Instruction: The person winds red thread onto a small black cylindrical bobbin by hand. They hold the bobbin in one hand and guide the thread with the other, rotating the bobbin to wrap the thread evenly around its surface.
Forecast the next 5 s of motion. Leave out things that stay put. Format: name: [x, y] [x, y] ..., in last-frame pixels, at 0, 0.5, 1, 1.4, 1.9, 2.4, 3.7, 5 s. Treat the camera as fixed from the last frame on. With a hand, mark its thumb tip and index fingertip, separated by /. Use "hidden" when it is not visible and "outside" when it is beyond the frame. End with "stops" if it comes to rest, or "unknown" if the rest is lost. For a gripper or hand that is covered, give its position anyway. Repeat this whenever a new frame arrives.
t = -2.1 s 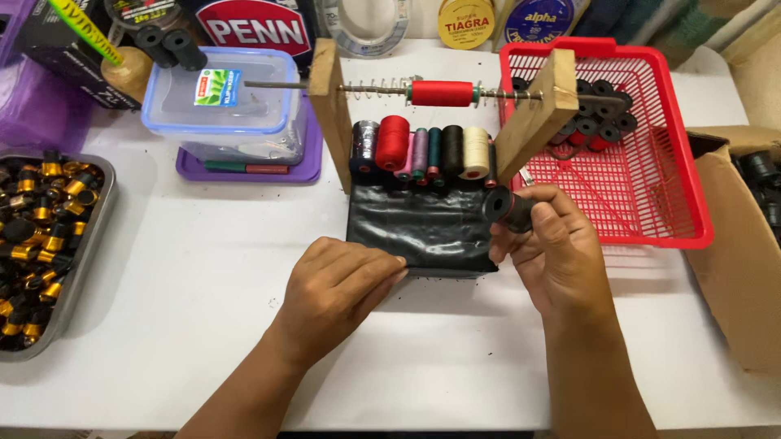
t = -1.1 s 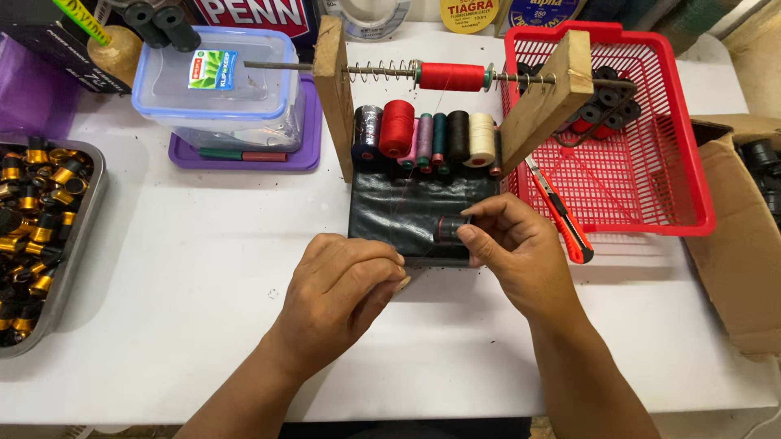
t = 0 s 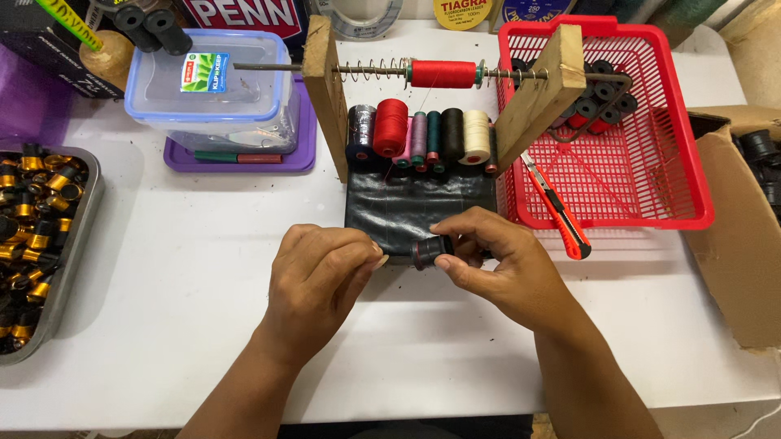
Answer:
small black cylindrical bobbin: [431, 251] [432, 275] [545, 280] [561, 218] [541, 190] [460, 215] [477, 322] [480, 205]
thin red thread strand: [395, 257] [399, 263] [417, 273] [432, 281] [452, 292] [432, 279] [410, 280] [431, 273]
left hand: [376, 255]/[378, 254] [385, 251]/[383, 244] [393, 257]/[389, 228] [417, 274]/[415, 245] [438, 307]/[429, 307] [413, 313]/[407, 313] [386, 250]/[384, 253] [409, 309]/[409, 306]
right hand: [440, 261]/[434, 229] [449, 277]/[431, 257] [590, 272]/[564, 253] [573, 234]/[576, 198] [566, 205]/[555, 180] [469, 226]/[473, 203] [492, 334]/[477, 294] [496, 209]/[499, 195]

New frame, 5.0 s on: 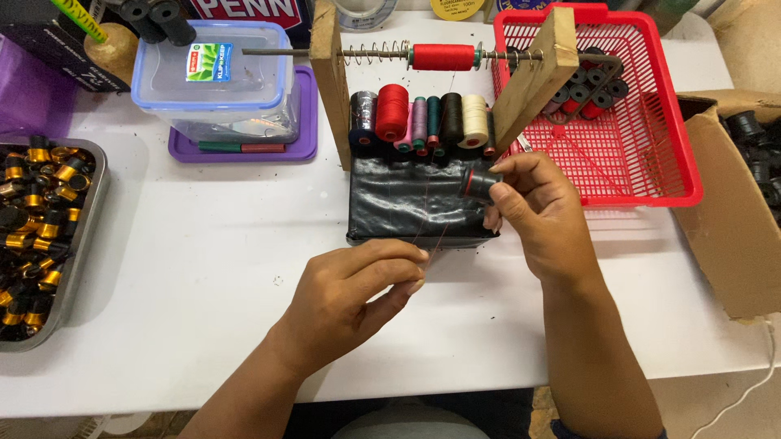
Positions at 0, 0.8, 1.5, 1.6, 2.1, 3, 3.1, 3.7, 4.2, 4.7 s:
small black cylindrical bobbin: [481, 184] [428, 233] [461, 290] [488, 281] [498, 192] [430, 242] [427, 251] [445, 286] [565, 226] [506, 185]
thin red thread strand: [437, 245] [387, 242] [411, 248] [427, 253] [451, 275] [391, 250] [383, 245] [393, 246] [421, 243] [449, 240]
left hand: [416, 279]/[416, 276] [367, 236]/[372, 237] [387, 224]/[387, 223] [401, 237]/[403, 233] [431, 318]/[437, 298] [360, 249]/[368, 250] [360, 233]/[365, 234] [365, 217]/[366, 222] [416, 267]/[416, 262] [427, 276]/[431, 272]
right hand: [496, 188]/[498, 174] [441, 245]/[435, 217] [480, 301]/[463, 269] [512, 293]/[494, 256] [513, 188]/[509, 179] [440, 256]/[437, 230] [440, 264]/[429, 235] [458, 294]/[445, 271] [608, 223]/[574, 205] [524, 180]/[523, 168]

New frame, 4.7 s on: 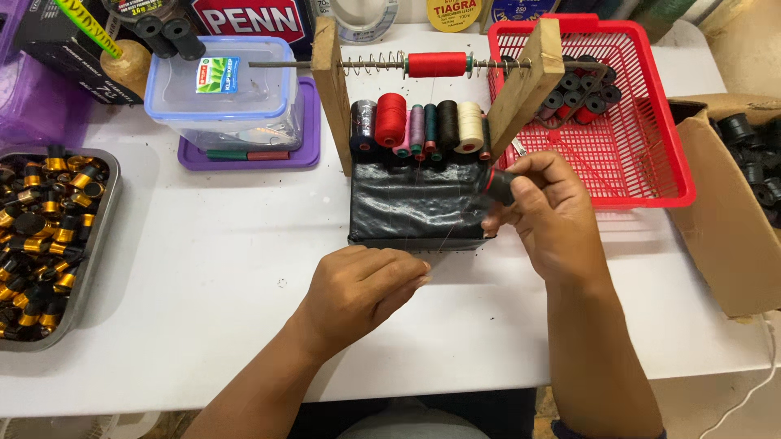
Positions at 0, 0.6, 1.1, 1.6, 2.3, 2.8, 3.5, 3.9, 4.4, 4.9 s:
small black cylindrical bobbin: [500, 187] [429, 239] [428, 254] [428, 267] [445, 285] [521, 184] [439, 224] [436, 248] [468, 280] [504, 205]
thin red thread strand: [445, 239] [391, 239] [391, 234] [390, 240] [402, 252] [453, 238] [406, 244] [398, 238] [417, 254] [459, 252]
left hand: [424, 274]/[428, 269] [371, 237]/[378, 233] [370, 221]/[373, 221] [370, 214]/[370, 217] [381, 224]/[375, 225] [433, 267]/[434, 266] [393, 249]/[395, 245] [380, 228]/[377, 227] [398, 234]/[395, 232] [439, 279]/[444, 259]
right hand: [517, 181]/[517, 170] [439, 254]/[432, 229] [442, 259]/[430, 241] [439, 275]/[427, 250] [460, 291]/[448, 269] [551, 183]/[541, 168] [449, 240]/[445, 210] [449, 255]/[437, 233] [484, 281]/[467, 258] [514, 222]/[513, 189]

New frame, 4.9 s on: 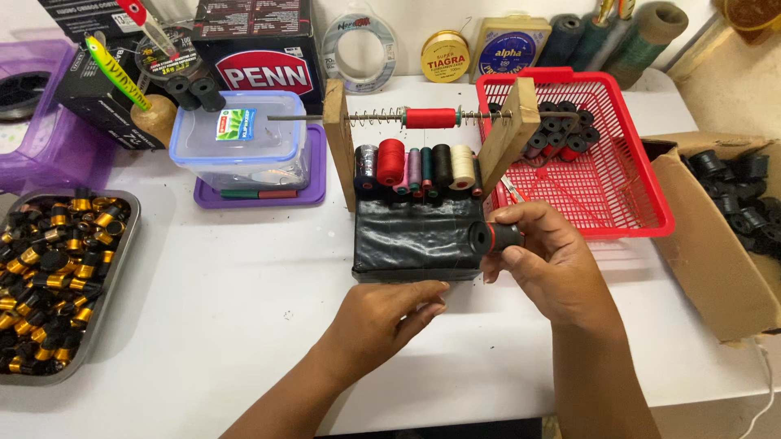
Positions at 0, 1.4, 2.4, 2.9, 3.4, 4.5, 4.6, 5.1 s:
small black cylindrical bobbin: [495, 238] [424, 281] [462, 265] [471, 217] [428, 262] [487, 265] [497, 245] [478, 224]
thin red thread strand: [456, 282] [391, 263] [423, 270] [439, 268] [397, 268] hidden hidden [442, 269]
left hand: [439, 308]/[443, 288] [376, 254]/[375, 252] [404, 267]/[406, 254] [426, 304]/[425, 301] [380, 272]/[381, 278] [407, 278]/[414, 253] [414, 288]/[420, 259] [422, 313]/[419, 318]
right hand: [506, 253]/[502, 223] [434, 293]/[424, 270] [475, 274]/[469, 246] [481, 221]/[482, 206] [437, 273]/[431, 249] [506, 269]/[493, 239] [521, 249]/[508, 226] [494, 229]/[492, 216]

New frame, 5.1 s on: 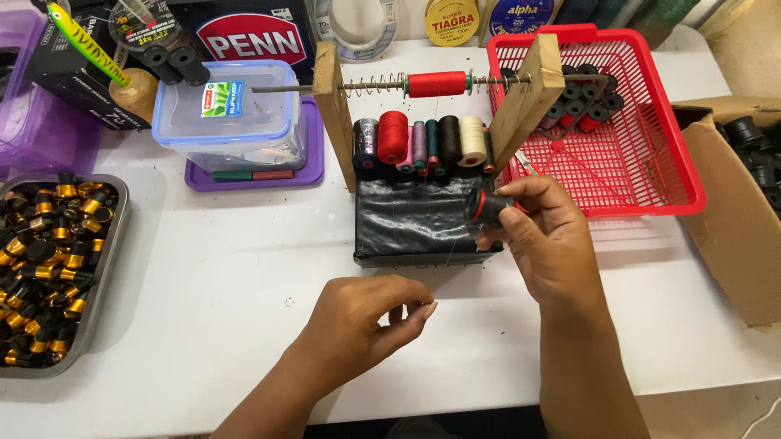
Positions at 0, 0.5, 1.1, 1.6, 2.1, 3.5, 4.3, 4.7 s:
small black cylindrical bobbin: [489, 206] [439, 235] [421, 264] [421, 274] [424, 272] [456, 251] [448, 235] [428, 259]
thin red thread strand: [450, 257] [407, 265] [386, 252] [388, 252] [393, 254] [426, 259] [429, 264] [410, 262]
left hand: [429, 305]/[425, 310] [390, 278]/[390, 283] [365, 245]/[368, 242] [367, 238]/[369, 237] [373, 238]/[375, 237] [409, 260]/[411, 257] [417, 271]/[415, 272] [403, 261]/[403, 258]
right hand: [508, 211]/[506, 197] [447, 246]/[450, 224] [431, 274]/[424, 243] [438, 285]/[423, 253] [440, 284]/[427, 262] [470, 268]/[468, 245] [455, 245]/[459, 224] [436, 263]/[433, 244]

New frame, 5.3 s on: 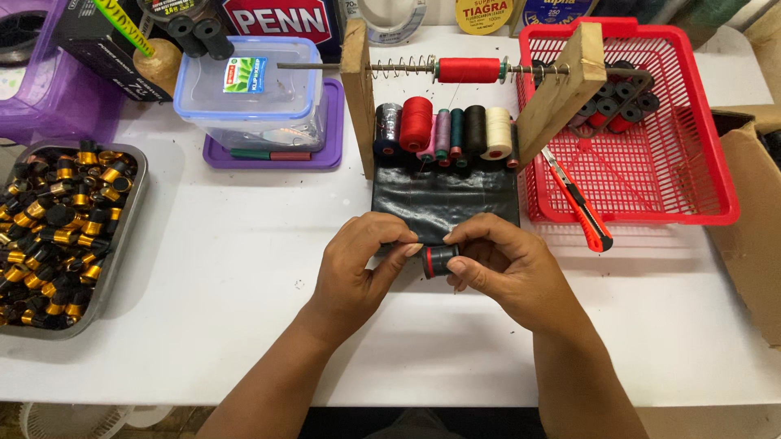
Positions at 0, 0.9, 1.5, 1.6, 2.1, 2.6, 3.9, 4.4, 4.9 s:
small black cylindrical bobbin: [441, 260] [449, 245] [450, 245] [452, 244] [447, 251] [450, 255] stops
thin red thread strand: [422, 248] [438, 264] [435, 254] [437, 254] [431, 248] [435, 254] [443, 277] [448, 278] [446, 271]
left hand: [415, 241]/[415, 239] [433, 268]/[435, 228] [433, 261]/[436, 233] [434, 261]/[437, 233] [431, 253]/[441, 241] [435, 257]/[447, 256] [438, 278]/[443, 236] [444, 278]/[449, 243] [442, 270]/[445, 241]
right hand: [450, 265]/[445, 244] [463, 252]/[457, 229] [438, 262]/[435, 230] [440, 259]/[436, 229] [433, 260]/[428, 233] [449, 265]/[444, 246] [452, 278]/[446, 241] [458, 274]/[455, 250] [455, 270]/[455, 250]

